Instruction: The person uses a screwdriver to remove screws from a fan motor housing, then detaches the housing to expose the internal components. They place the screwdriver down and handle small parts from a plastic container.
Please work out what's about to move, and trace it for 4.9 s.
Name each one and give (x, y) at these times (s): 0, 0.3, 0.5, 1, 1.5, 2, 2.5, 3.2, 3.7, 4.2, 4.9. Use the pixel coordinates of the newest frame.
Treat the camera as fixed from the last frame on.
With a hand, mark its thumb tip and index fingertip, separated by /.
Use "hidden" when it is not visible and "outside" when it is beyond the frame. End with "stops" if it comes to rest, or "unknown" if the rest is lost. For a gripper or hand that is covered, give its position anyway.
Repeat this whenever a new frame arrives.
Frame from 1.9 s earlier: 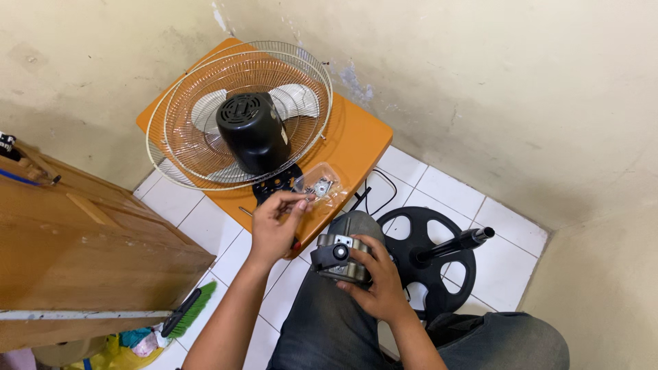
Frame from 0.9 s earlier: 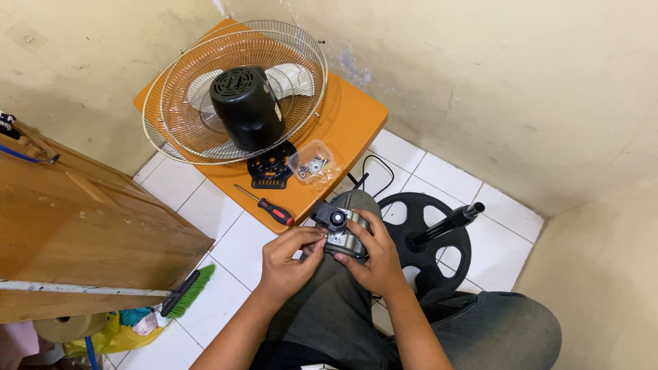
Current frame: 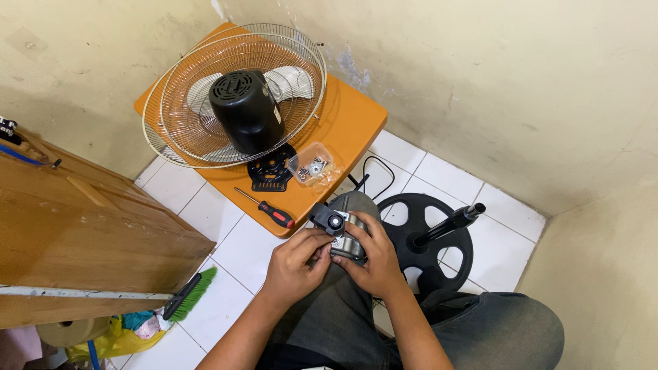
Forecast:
left hand: (330, 247)/(331, 237) (331, 251)/(333, 241) (330, 252)/(332, 242) (333, 252)/(332, 243) (331, 254)/(331, 246) (328, 256)/(334, 244) (327, 252)/(332, 242) (327, 251)/(330, 242) (328, 251)/(333, 242) (293, 224)/(294, 221) (265, 219)/(282, 205)

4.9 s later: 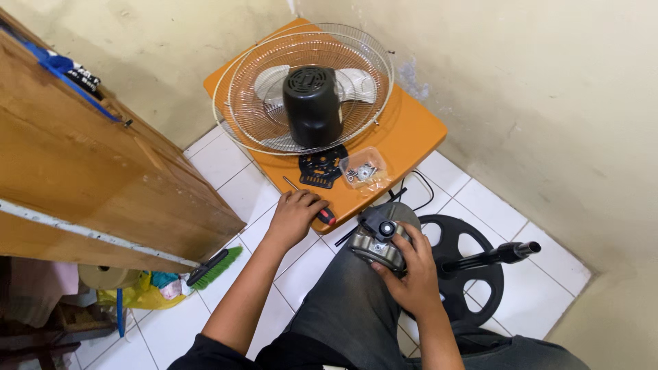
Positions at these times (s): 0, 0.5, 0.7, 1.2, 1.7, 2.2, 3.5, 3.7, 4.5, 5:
red and black screwdriver: (314, 205) (320, 208) (305, 201) (286, 203) (320, 231) (353, 242) (393, 238) (399, 233) (401, 241) (396, 241)
left hand: (307, 212)/(326, 202) (312, 213)/(324, 198) (307, 205)/(309, 189) (286, 210)/(274, 181) (320, 235)/(311, 203) (355, 250)/(351, 218) (402, 252)/(404, 210) (387, 244)/(389, 200) (374, 249)/(395, 222) (401, 264)/(400, 212)

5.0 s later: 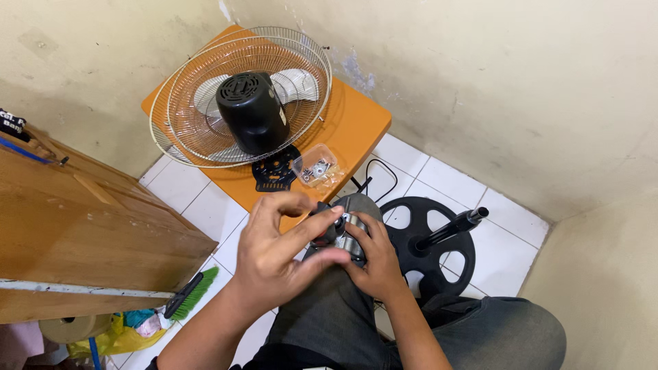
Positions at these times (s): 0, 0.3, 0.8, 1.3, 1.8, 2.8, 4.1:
left hand: (347, 251)/(337, 201) (337, 256)/(337, 217) (343, 241)/(338, 204) (320, 242)/(332, 211) (345, 249)/(333, 208) (337, 230)/(328, 194) (336, 250)/(352, 231)

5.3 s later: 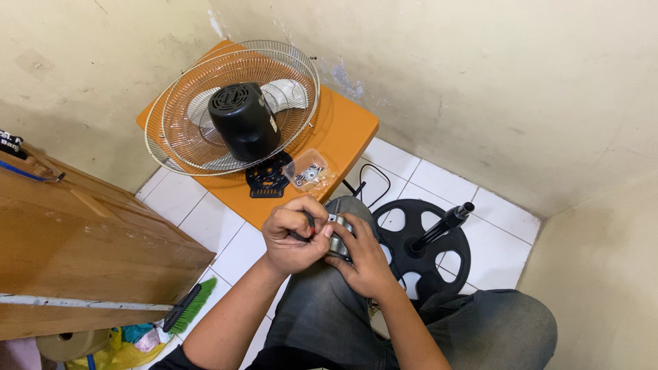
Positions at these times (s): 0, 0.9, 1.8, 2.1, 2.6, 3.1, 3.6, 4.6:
red and black screwdriver: (309, 229) (309, 230) (308, 221) (307, 221) (305, 223) (257, 210) (290, 231) (299, 235)
left hand: (330, 227)/(304, 229) (330, 236)/(304, 234) (332, 230)/(323, 217) (330, 232)/(320, 217) (326, 233)/(316, 221) (261, 199)/(255, 192) (311, 261)/(321, 208) (327, 253)/(326, 213)
right hand: (326, 262)/(331, 224) (328, 261)/(334, 223) (326, 261)/(337, 218) (327, 261)/(337, 219) (326, 261)/(336, 218) (328, 259)/(339, 218) (322, 267)/(346, 215) (324, 262)/(335, 219)

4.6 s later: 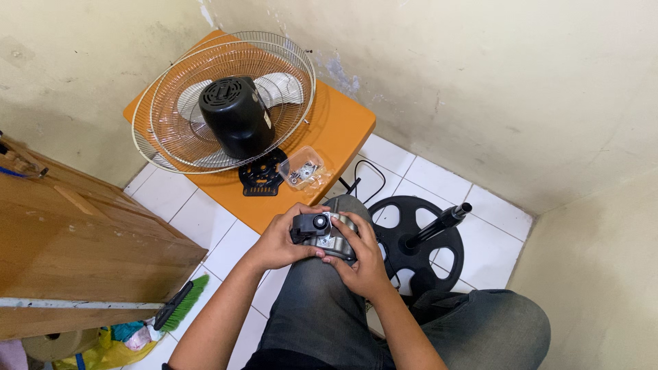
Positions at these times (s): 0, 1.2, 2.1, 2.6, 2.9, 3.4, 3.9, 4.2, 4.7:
red and black screwdriver: (295, 235) (301, 233) (257, 230) (274, 229) (308, 217) (306, 218) (298, 220) (298, 223) (301, 231)
left hand: (324, 254)/(322, 213) (321, 257)/(328, 208) (233, 207)/(229, 211) (278, 212)/(270, 210) (317, 213)/(308, 201) (312, 212)/(315, 208) (300, 214)/(303, 213) (303, 219)/(306, 220) (285, 220)/(305, 224)
right hand: (321, 262)/(332, 219) (321, 262)/(342, 212) (320, 258)/(334, 216) (319, 260)/(333, 217) (318, 261)/(341, 209) stops

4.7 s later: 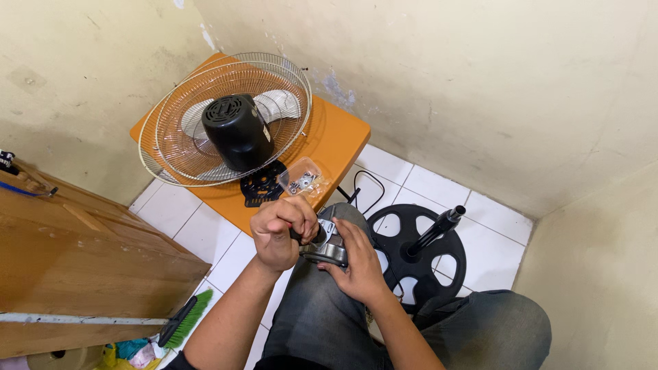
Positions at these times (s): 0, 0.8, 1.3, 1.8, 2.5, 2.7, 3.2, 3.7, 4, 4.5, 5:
red and black screwdriver: (296, 234) (300, 236) (292, 233) (285, 230) (285, 243) (287, 243) (294, 237) stops
left hand: (280, 223)/(301, 228) (289, 211)/(302, 233) (349, 249)/(338, 261) (270, 191)/(282, 211) (315, 247)/(315, 222) (318, 257)/(318, 215) (316, 261)/(329, 219) (319, 257)/(325, 219) (316, 260)/(333, 217) (318, 262)/(330, 220) (320, 260)/(328, 221)
right hand: (316, 268)/(335, 219) (317, 267)/(337, 218) (326, 275)/(322, 243) (317, 268)/(333, 219) (321, 268)/(338, 223) (320, 268)/(337, 225) (322, 268)/(338, 224) (324, 269)/(344, 224) (322, 270)/(344, 221) (323, 270)/(340, 223) (324, 268)/(336, 229)

